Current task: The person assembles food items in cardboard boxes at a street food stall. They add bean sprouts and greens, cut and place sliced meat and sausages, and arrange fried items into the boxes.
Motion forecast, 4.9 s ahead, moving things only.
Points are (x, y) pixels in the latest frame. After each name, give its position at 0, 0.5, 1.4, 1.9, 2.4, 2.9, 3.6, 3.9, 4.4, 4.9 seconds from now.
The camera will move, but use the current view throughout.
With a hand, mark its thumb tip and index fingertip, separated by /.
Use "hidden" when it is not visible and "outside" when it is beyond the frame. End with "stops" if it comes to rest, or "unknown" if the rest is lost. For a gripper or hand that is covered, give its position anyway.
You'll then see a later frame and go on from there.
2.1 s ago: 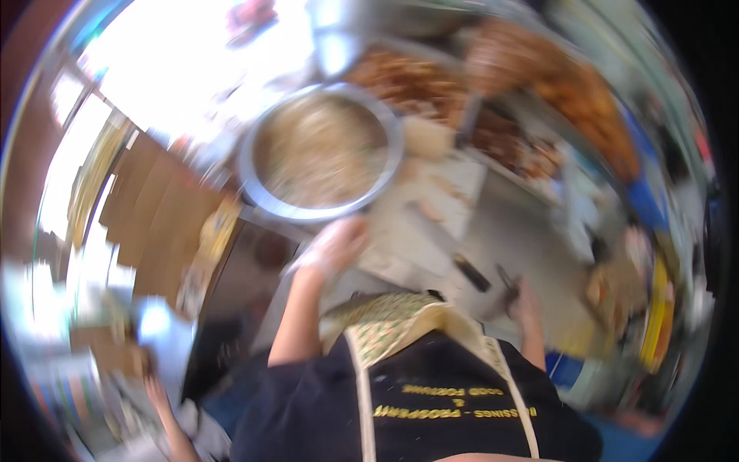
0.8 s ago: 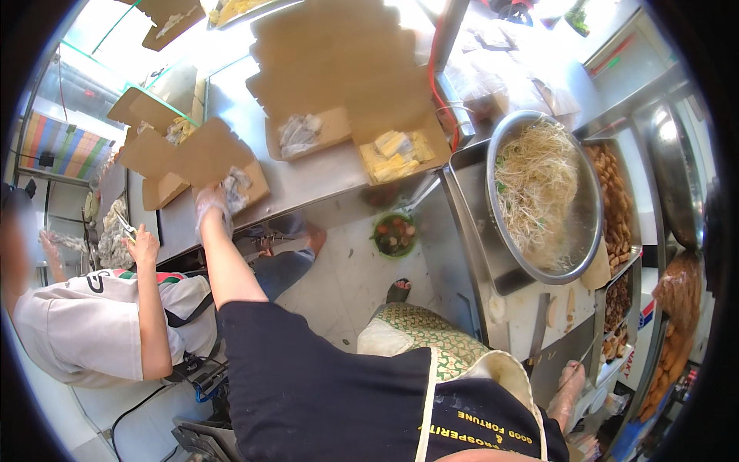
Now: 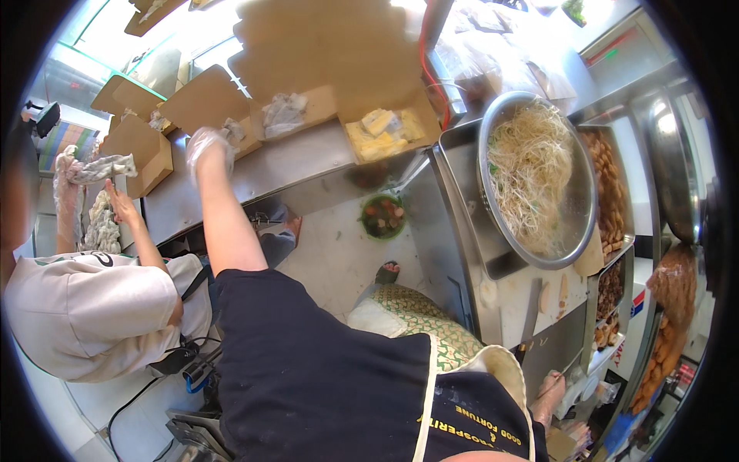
metal scissors: (562, 373) (557, 375) (566, 370) (555, 345) (542, 353) (522, 396) (521, 417) (526, 403) (536, 364) (535, 372)
open cardboard box with rice rolls: (227, 136) (221, 144) (218, 145) (195, 163) (201, 204) (563, 316) (585, 350) stops
open cardboard box with rice rolls: (294, 111) (294, 111) (294, 111) (266, 148) (302, 196) (562, 383) (581, 390) stops
left hand: (225, 129)/(213, 131) (184, 149)/(174, 150) (264, 113)/(247, 119) (222, 161)/(214, 157) (248, 224)/(246, 212) (519, 343)/(521, 328) (559, 344)/(556, 335) (532, 192)/(530, 171) (680, 202)/(686, 181) (668, 211)/(674, 192)
right hand: (555, 374)/(551, 375) (552, 376)/(545, 378) (558, 368)/(557, 367) (543, 354)/(549, 346) (534, 355)/(542, 346) (513, 398)/(514, 397) (510, 418)/(513, 416) (514, 404)/(519, 402) (530, 366)/(536, 362) (529, 373)/(530, 370)

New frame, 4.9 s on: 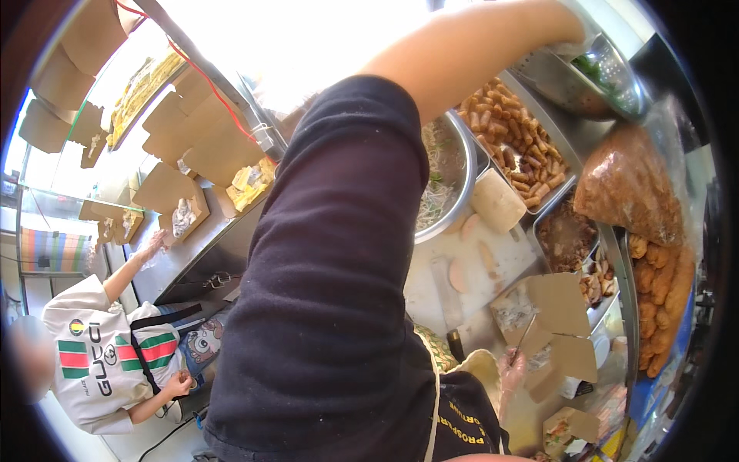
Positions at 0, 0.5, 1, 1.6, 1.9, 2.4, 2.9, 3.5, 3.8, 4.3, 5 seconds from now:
metal scissors: (516, 350) (511, 354) (477, 229) (397, 177) (392, 179) (395, 181) (392, 180) (387, 174) (406, 183) (393, 171) (414, 184)
bunch of green herb leaves: hidden hidden (385, 98) (350, 176) (358, 179) (363, 160) (348, 173) (363, 174) (353, 177) (353, 177) (369, 177)
left hand: (575, 75)/(572, 49) (558, 9)/outside (385, 78)/(381, 68) (348, 169)/(354, 162) (352, 166)/(356, 148) (369, 187)/(361, 172) (308, 162)/(310, 159) (355, 156)/(354, 155) (293, 194)/(286, 194) (279, 218)/(277, 217) (364, 158)/(356, 156)
right hand: (508, 353)/(508, 350) (500, 357)/(508, 348) (464, 251)/(487, 236) (389, 186)/(417, 189) (383, 189)/(412, 197) (388, 191)/(415, 202) (382, 191)/(409, 194) (373, 184)/(402, 185) (399, 197)/(430, 198) (391, 186)/(413, 189) (404, 203)/(428, 196)

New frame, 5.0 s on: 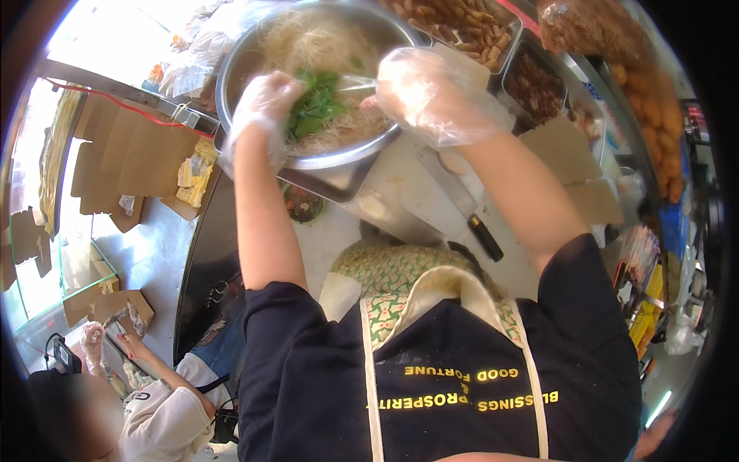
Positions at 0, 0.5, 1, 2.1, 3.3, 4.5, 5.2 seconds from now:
metal scissors: (367, 84) (332, 94) (325, 94) (406, 119) (423, 177) (504, 199) (526, 230)
bunch of green herb leaves: (314, 104) (342, 100) stops
handful of bean sprouts and herbs: hidden hidden hidden (312, 82) (319, 50) (492, 157) (543, 189)
left hand: (300, 89)/(291, 93) (243, 113)/(241, 113) (252, 203)/(252, 208) (319, 96)/(315, 83) (313, 61)/(309, 46) (484, 147)/(494, 124) (449, 132)/(447, 116)
right hand: (366, 107)/(387, 92) (361, 112)/(362, 104) (344, 99)/(347, 100) (419, 146)/(426, 135) (439, 190)/(409, 215) (528, 196)/(481, 203) (547, 238)/(503, 240)

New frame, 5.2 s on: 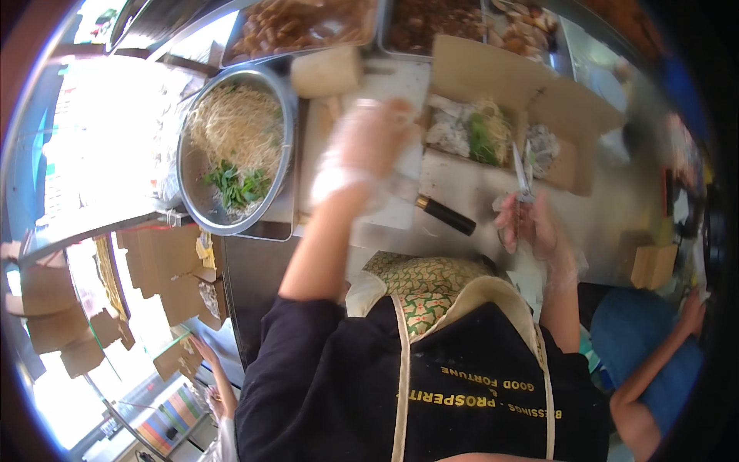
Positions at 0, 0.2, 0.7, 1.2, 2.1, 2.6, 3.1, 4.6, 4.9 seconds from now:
metal scissors: (523, 188) (519, 190) (486, 196) (486, 200) (540, 214) (587, 230) (594, 219) (589, 215) (584, 198)
handful of bean sprouts and herbs: hidden hidden (253, 143) (254, 128) (374, 79) (574, 159) (577, 167) stops
left hand: (397, 127)/(392, 111) (252, 157)/(239, 147) (260, 148)/(253, 140) (281, 141)/(273, 125) (345, 70)/(358, 42) (574, 175)/(575, 142) (564, 150)/(586, 138) (558, 139)/(563, 119) (545, 155)/(536, 137)
right hand: (547, 190)/(504, 206) (539, 186)/(500, 203) (501, 189)/(473, 213) (500, 194)/(475, 217) (555, 212)/(521, 230) (601, 226)/(568, 237) (606, 208)/(577, 233) (595, 195)/(573, 229) (588, 178)/(563, 214)

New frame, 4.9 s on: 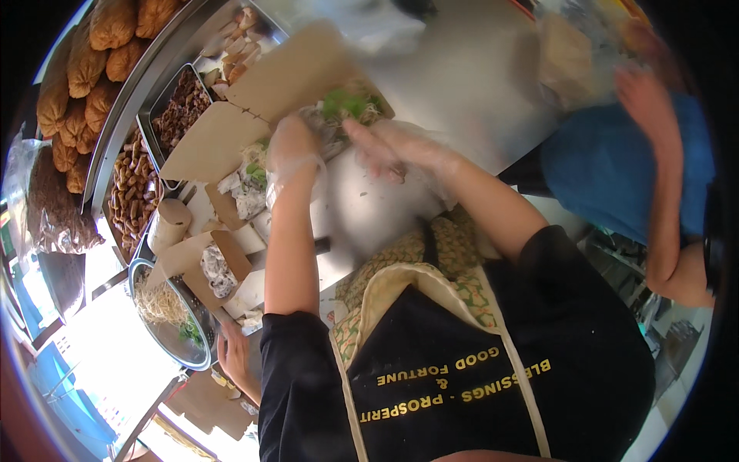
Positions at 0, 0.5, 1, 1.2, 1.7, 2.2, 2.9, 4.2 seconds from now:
metal scissors: (372, 136) (392, 150) (364, 146) (365, 154) (329, 189) (288, 174) (281, 177) (305, 158)
left hand: (321, 134)/(303, 128) (320, 123)/(311, 134) (298, 146)/(294, 139) (251, 183)/(243, 167) (251, 182)/(251, 183) (260, 162)/(260, 165) (251, 168)/(252, 167) (189, 350)/(189, 348)
right hand: (348, 121)/(372, 169) (385, 124)/(389, 172) (364, 126)/(368, 169) (368, 138)/(373, 180) (319, 195)/(353, 203) (274, 197)/(318, 188) (274, 174)/(301, 205) (310, 178)/(338, 147)

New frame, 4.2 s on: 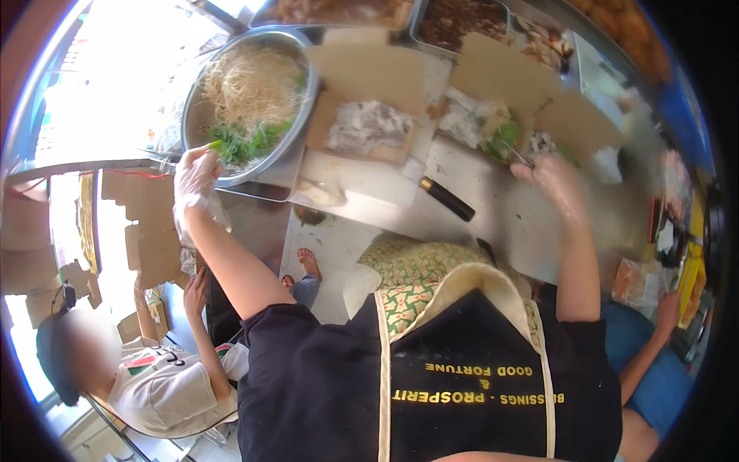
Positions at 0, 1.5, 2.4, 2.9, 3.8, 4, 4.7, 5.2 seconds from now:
metal scissors: (522, 158) (508, 170) (421, 123) (428, 135) (455, 157) (444, 158) (469, 165) (472, 183)
handful of bean sprouts and herbs: hidden hidden hidden hidden hidden (260, 119) (227, 110) (201, 117)
left hand: (215, 150)/(213, 150) (260, 117)/(254, 96) (406, 137)/(401, 126) (359, 125)/(362, 117) (254, 131)/(241, 110) (276, 128)/(264, 107) (231, 101)/(226, 95) (206, 95)/(210, 84)
right hand: (516, 172)/(542, 179) (494, 177)/(510, 184) (411, 139)/(421, 131) (416, 152)/(429, 153) (436, 171)/(446, 178) (430, 173)/(440, 178) (455, 174)/(458, 186) (463, 193)/(462, 203)

